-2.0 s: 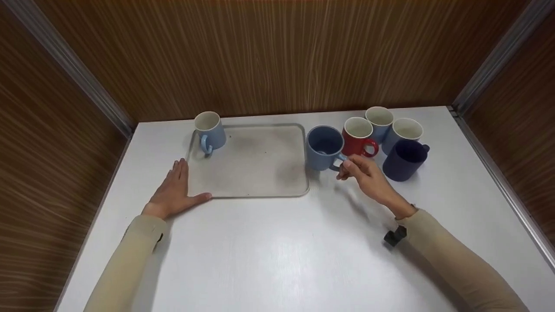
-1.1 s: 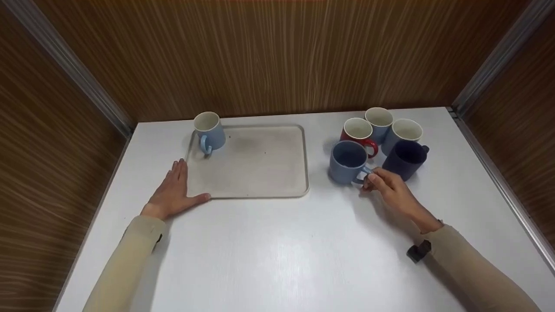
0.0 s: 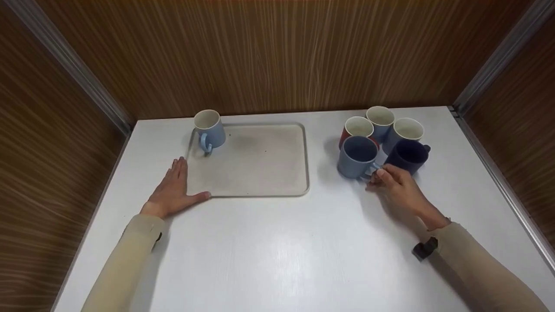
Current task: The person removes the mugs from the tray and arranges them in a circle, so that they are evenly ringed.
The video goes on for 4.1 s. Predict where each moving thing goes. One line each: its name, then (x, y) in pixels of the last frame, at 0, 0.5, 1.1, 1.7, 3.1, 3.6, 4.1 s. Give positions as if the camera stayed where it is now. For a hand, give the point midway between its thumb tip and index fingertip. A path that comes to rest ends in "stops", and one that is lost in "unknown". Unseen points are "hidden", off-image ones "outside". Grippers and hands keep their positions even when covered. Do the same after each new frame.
right hand: (379, 172) (380, 168) (380, 157) (380, 144) (254, 126) (223, 132) (211, 144)

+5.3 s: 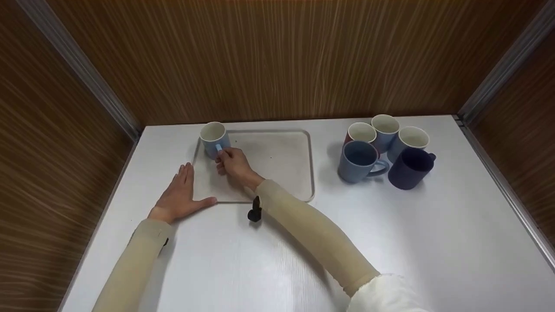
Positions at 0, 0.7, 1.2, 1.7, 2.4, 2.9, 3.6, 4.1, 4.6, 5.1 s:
light blue mug with white interior: (215, 140) (221, 140) (221, 146) (225, 147) (248, 154) (259, 159) (274, 166) (285, 172) (300, 181) (320, 182)
right hand: (223, 154) (230, 153) (236, 158) (241, 161) (265, 168) (278, 175) (295, 183) (308, 190) (324, 199) (345, 201)

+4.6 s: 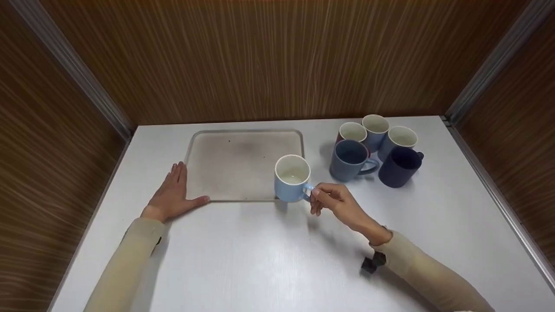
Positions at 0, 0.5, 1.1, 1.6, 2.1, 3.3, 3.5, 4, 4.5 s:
light blue mug with white interior: (292, 179) (311, 179) (334, 182) (351, 184) (363, 189) (375, 185) (376, 184) (375, 182) (376, 179)
right hand: (316, 196) (336, 198) (358, 199) (376, 200) (387, 205) (395, 202) (395, 202) (396, 198) (395, 193)

